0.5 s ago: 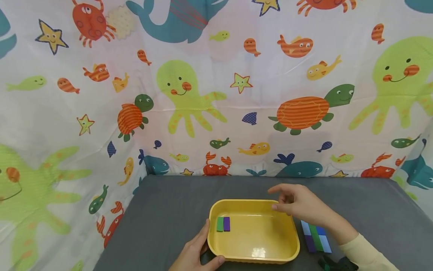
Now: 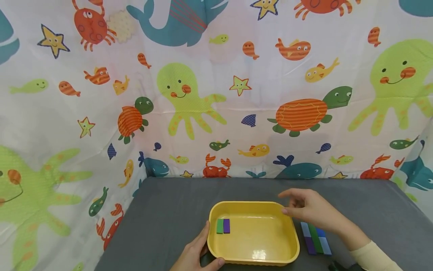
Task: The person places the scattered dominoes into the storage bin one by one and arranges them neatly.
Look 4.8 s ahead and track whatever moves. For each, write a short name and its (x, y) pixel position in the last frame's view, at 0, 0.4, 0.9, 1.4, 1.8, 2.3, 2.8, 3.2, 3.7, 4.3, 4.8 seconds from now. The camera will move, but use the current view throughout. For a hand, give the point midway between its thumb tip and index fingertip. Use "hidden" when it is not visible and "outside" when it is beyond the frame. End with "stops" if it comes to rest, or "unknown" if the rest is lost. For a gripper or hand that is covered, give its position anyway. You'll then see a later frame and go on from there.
dark blue domino: (321, 233) (321, 233) (321, 233) (321, 233) (319, 227) (319, 225) (320, 225) (319, 225) (320, 224) (322, 219) (318, 211)
right hand: (280, 203) (291, 206) (303, 213) (315, 222) (314, 226) (315, 224) (317, 223) (316, 224) (315, 223) (319, 219) (315, 211)

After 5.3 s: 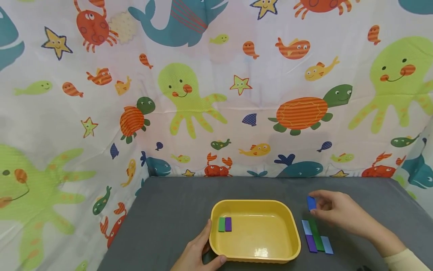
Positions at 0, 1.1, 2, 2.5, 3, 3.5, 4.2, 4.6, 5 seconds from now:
dark blue domino: (311, 203) (290, 200) (272, 204) (262, 206) (255, 211) (245, 215) (234, 217) (234, 218) (233, 221)
right hand: (308, 203) (287, 201) (269, 205) (261, 206) (253, 211) (243, 215) (234, 217) (233, 219) (233, 222)

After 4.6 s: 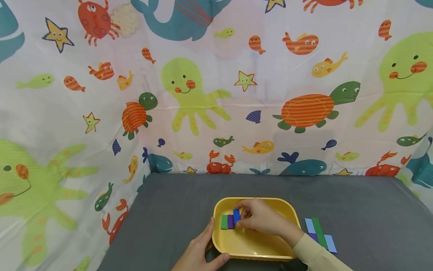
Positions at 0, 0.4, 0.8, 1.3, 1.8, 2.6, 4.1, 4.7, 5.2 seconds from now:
right hand: (236, 217) (235, 219) (236, 221) (235, 221) (235, 222) (234, 215) (267, 209) (292, 215) (309, 221)

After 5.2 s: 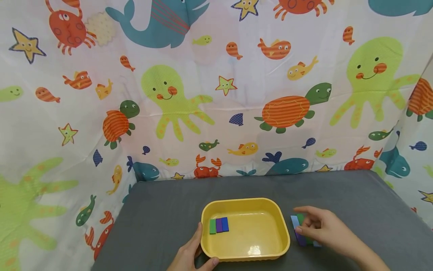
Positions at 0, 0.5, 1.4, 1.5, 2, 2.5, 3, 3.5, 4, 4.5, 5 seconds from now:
light blue domino: (317, 244) (317, 244) (317, 244) (317, 244) (316, 237) (315, 233) (308, 223) (300, 215) (289, 209) (278, 207) (267, 208)
right hand: (294, 218) (307, 225) (313, 236) (313, 237) (314, 237) (313, 232) (306, 222) (297, 214) (286, 208) (276, 206) (266, 207)

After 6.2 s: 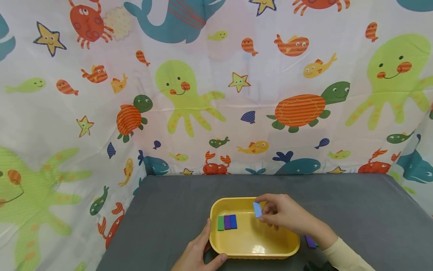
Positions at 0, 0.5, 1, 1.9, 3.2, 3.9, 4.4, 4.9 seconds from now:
light blue domino: (258, 210) (250, 210) (242, 213) (238, 217) (238, 221) stops
right hand: (257, 209) (249, 210) (241, 213) (238, 217) (236, 223) (237, 214) (244, 211) (255, 212)

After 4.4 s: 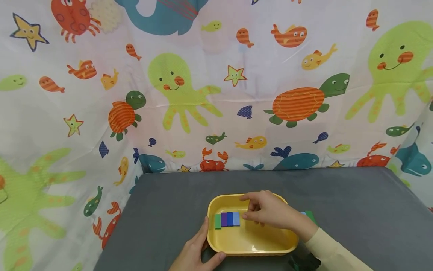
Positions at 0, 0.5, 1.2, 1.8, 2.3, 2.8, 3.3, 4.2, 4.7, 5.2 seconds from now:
right hand: (242, 208) (253, 209) (269, 206) (286, 205) (300, 206) (307, 215) (306, 213) (307, 211) (308, 211) (310, 207)

